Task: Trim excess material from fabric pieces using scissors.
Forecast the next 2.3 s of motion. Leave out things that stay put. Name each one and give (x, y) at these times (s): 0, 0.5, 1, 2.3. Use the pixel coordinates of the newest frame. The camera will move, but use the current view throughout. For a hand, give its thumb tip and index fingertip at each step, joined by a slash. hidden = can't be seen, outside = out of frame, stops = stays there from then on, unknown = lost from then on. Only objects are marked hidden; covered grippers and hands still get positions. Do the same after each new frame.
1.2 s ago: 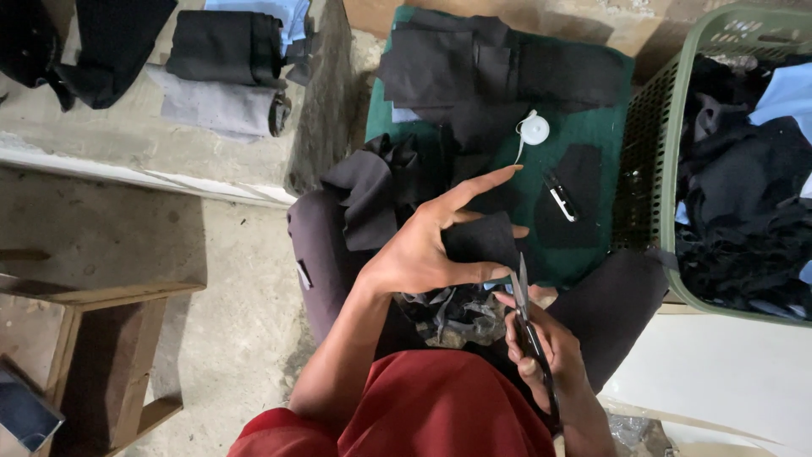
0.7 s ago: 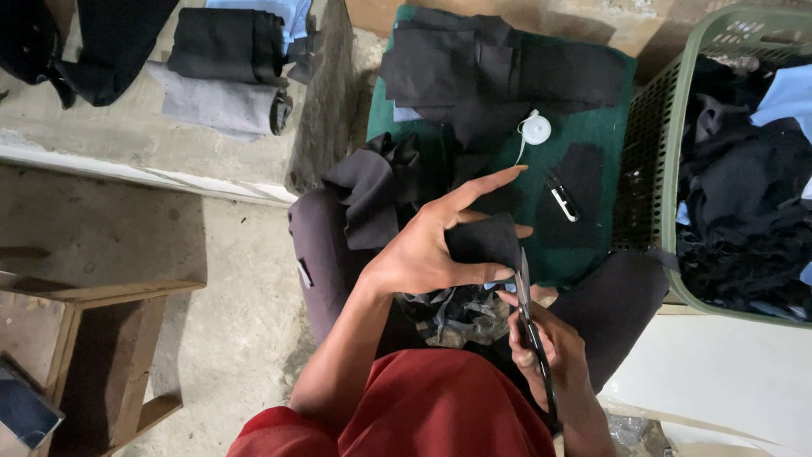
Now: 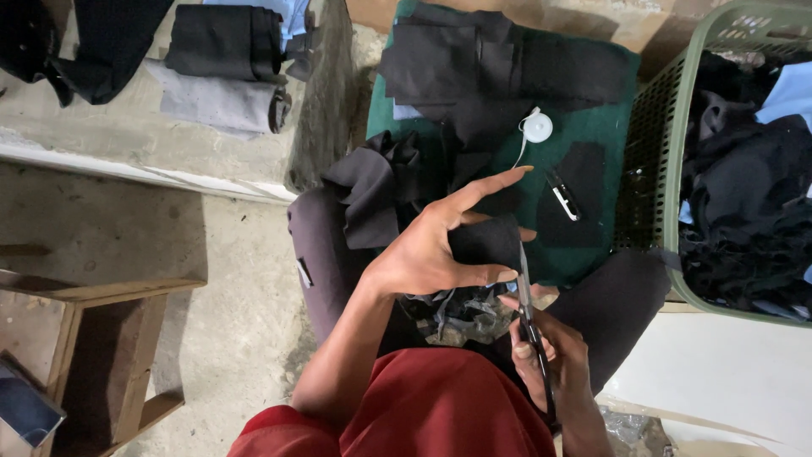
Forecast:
left hand: (514, 279)/(524, 173) (517, 283)/(529, 176) (518, 284)/(533, 177) (523, 289)/(542, 180)
right hand: (510, 335)/(510, 299) (517, 334)/(511, 311) (516, 342)/(511, 314) (529, 377)/(503, 310)

